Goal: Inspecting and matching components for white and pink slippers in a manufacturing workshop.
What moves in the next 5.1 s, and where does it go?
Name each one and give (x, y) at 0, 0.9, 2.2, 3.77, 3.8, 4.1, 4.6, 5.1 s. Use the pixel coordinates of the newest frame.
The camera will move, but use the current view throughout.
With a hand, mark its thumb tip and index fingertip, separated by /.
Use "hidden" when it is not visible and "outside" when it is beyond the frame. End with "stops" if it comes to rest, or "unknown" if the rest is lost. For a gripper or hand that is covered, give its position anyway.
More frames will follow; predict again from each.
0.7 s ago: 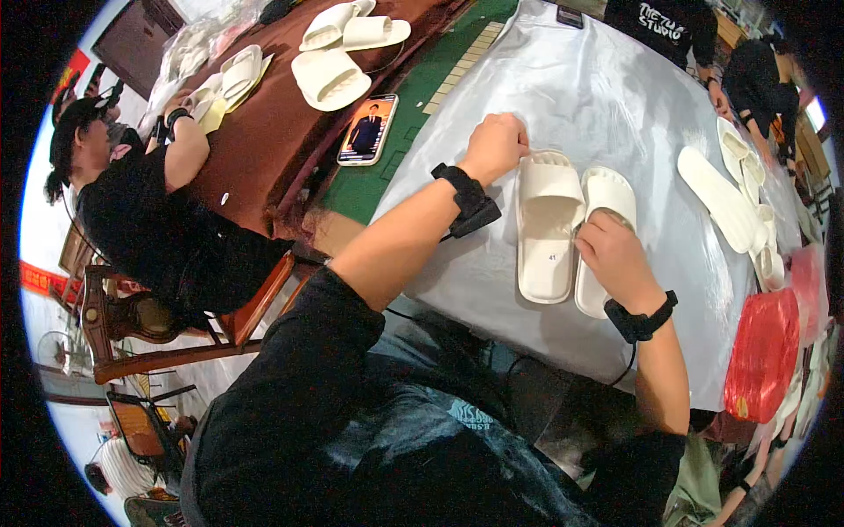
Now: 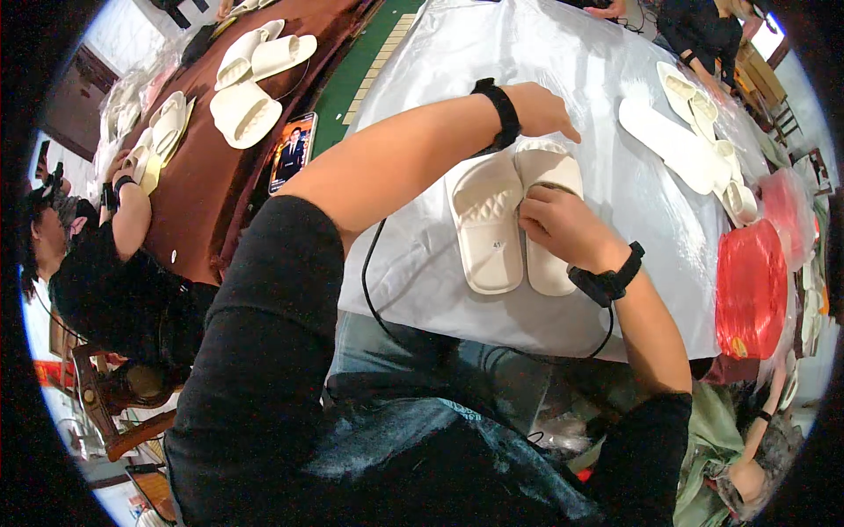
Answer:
thin clear plastic fastener: hidden (529, 105) (507, 140) (500, 136) stops
left hand: (547, 122)/(578, 137) (519, 117)/(525, 115) (503, 135)/(493, 132) (495, 128)/(488, 127) stops
right hand: (528, 222)/(530, 219) (536, 113)/(531, 98) (513, 145)/(515, 144) stops

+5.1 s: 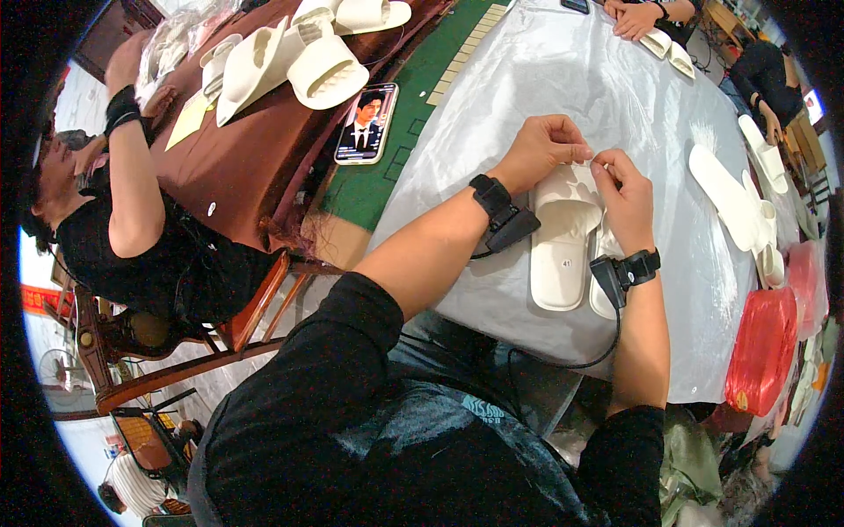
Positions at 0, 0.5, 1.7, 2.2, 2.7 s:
pair of white slippers: (578, 236) (578, 236) (578, 236) (698, 210) (790, 333)
left hand: (589, 152)/(584, 148) (591, 158)/(587, 150) (493, 26)/(495, 33) (125, 213)/(150, 208) (455, 201)/(435, 196)
right hand: (597, 166)/(599, 166) (604, 161)/(605, 160) (625, 240)/(626, 223) (671, 215)/(690, 215) (780, 343)/(783, 350)

